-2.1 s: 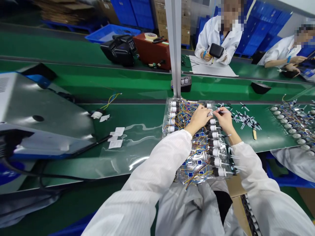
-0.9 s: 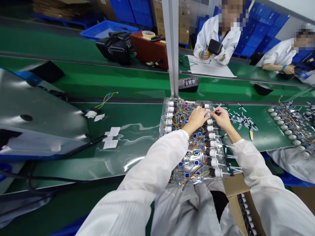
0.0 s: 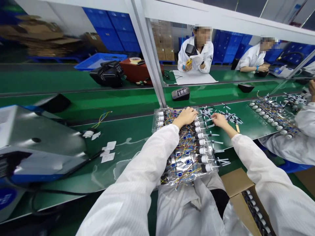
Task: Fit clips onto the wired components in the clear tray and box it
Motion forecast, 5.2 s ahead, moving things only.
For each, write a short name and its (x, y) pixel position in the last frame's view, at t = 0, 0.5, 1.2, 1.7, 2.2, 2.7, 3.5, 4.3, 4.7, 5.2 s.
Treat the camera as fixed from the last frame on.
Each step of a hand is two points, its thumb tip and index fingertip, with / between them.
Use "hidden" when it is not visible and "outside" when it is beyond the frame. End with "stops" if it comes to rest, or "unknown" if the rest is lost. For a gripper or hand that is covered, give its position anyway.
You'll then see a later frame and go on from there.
black clip with white tubes: hidden hidden (221, 115) (203, 103) (202, 111) (201, 112) (201, 110) (204, 115) stops
right hand: (213, 119)/(212, 119) (214, 122)/(213, 120) (221, 116)/(221, 116) (196, 104)/(201, 103) (196, 111)/(202, 112) (195, 112)/(200, 112) (199, 112)/(199, 106) unknown

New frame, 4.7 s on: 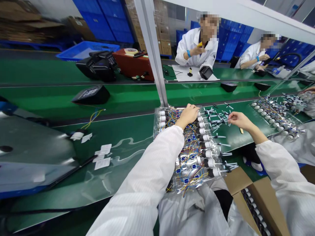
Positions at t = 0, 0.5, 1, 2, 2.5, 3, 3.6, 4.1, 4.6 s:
black clip with white tubes: hidden (229, 135) (229, 135) (229, 135) (229, 135) (228, 135) (227, 134) (230, 101) (196, 97)
right hand: (227, 123)/(228, 121) (236, 140)/(237, 138) (247, 148)/(234, 146) (257, 130)/(255, 130) (243, 130)/(243, 130) (232, 136)/(227, 137) (232, 138)/(230, 139) (226, 108)/(229, 106) (194, 99)/(199, 99)

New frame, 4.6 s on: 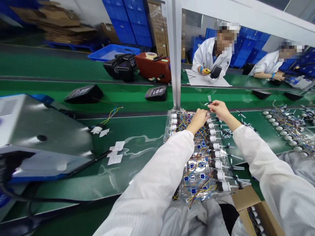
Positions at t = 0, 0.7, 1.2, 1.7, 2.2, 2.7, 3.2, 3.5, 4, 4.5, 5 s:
black clip with white tubes: (210, 103) (215, 112) (214, 113) (214, 113) (213, 113) (215, 111) stops
black clip with white tubes: hidden hidden hidden hidden hidden hidden (245, 137) (241, 177) (154, 224) (169, 221) (153, 211)
white wired pump motor: hidden hidden hidden hidden hidden hidden hidden (186, 197) (170, 203) (170, 202) (170, 198)
left hand: (209, 116)/(209, 113) (210, 116)/(209, 114) (210, 116)/(209, 115) (210, 116)/(210, 114) (210, 116)/(210, 114) (208, 115)/(208, 112) (204, 123)/(202, 128) outside/(201, 203) (158, 223)/(159, 217) (170, 221)/(175, 214) (164, 207)/(160, 204)
right hand: (207, 105)/(212, 105) (211, 112)/(214, 112) (209, 113)/(212, 114) (210, 114)/(211, 113) (210, 114)/(211, 114) (228, 118)/(228, 116) (245, 138)/(244, 140) (245, 177)/(243, 179) (178, 207)/(172, 210) (173, 192)/(164, 198) (176, 198)/(174, 199)

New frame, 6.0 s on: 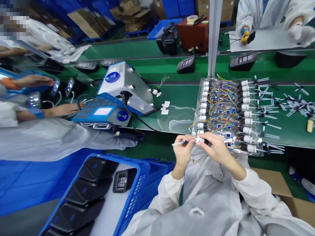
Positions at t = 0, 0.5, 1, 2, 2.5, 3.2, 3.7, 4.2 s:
black clip with white tubes: hidden hidden hidden hidden hidden hidden (297, 112) (236, 128)
left hand: (194, 139)/(187, 141) (195, 141)/(188, 143) (196, 143)/(193, 141) (196, 143)/(194, 143) (197, 144)/(196, 143) (170, 136)/(174, 142) (172, 144)/(156, 138) (199, 150)/(199, 130)
right hand: (198, 144)/(196, 137) (197, 145)/(195, 140) (197, 146)/(195, 140) (197, 146)/(195, 140) (196, 146)/(195, 141) (292, 117)/(293, 121) (296, 114)/(297, 117) (237, 134)/(241, 140)

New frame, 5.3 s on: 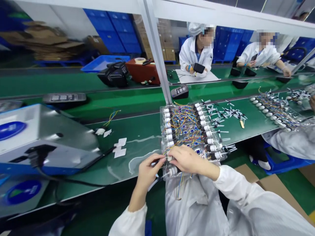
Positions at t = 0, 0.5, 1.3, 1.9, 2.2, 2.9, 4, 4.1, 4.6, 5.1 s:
black clip with white tubes: (157, 161) (158, 164) (157, 166) (159, 167) (158, 167) (156, 167) (160, 168) (161, 167) (157, 169) (157, 169)
black clip with white tubes: hidden hidden hidden hidden hidden hidden hidden hidden (232, 116) (168, 150)
left hand: (165, 159)/(165, 158) (165, 161)/(165, 162) (165, 162)/(166, 161) (166, 162)/(166, 162) (166, 163)/(166, 162) (166, 163)/(166, 161) (165, 166)/(167, 162) (165, 168)/(167, 162) (134, 166)/(134, 159) (168, 155)/(170, 149)
right hand: (169, 163)/(167, 157) (167, 164)/(165, 159) (168, 164)/(166, 160) (168, 164)/(166, 160) (168, 164)/(165, 161) (169, 163)/(166, 160) (210, 134)/(208, 130) (228, 117)/(226, 116) (229, 120)/(229, 119) (167, 153)/(167, 153)

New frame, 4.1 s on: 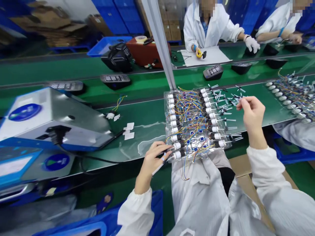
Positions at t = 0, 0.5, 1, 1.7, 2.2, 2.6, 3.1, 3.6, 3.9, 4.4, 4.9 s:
black clip with white tubes: hidden (242, 104) (168, 136) (156, 135) (155, 140) (156, 144) (161, 139) (162, 140) stops
left hand: (169, 152)/(171, 147) (140, 149)/(139, 143) (168, 142)/(171, 136) (163, 134)/(163, 129) (161, 139)/(161, 136) (162, 144)/(163, 142) (167, 138)/(167, 132) (169, 136)/(170, 136) stops
right hand: (238, 104)/(235, 103) (238, 108)/(239, 107) (168, 140)/(169, 139) (171, 138)/(171, 140) (168, 133)/(173, 137) (170, 134)/(178, 139) (176, 139)/(173, 139) (174, 139)/(171, 135) (172, 139)/(168, 133) (172, 139)/(168, 134) (172, 139)/(168, 136)

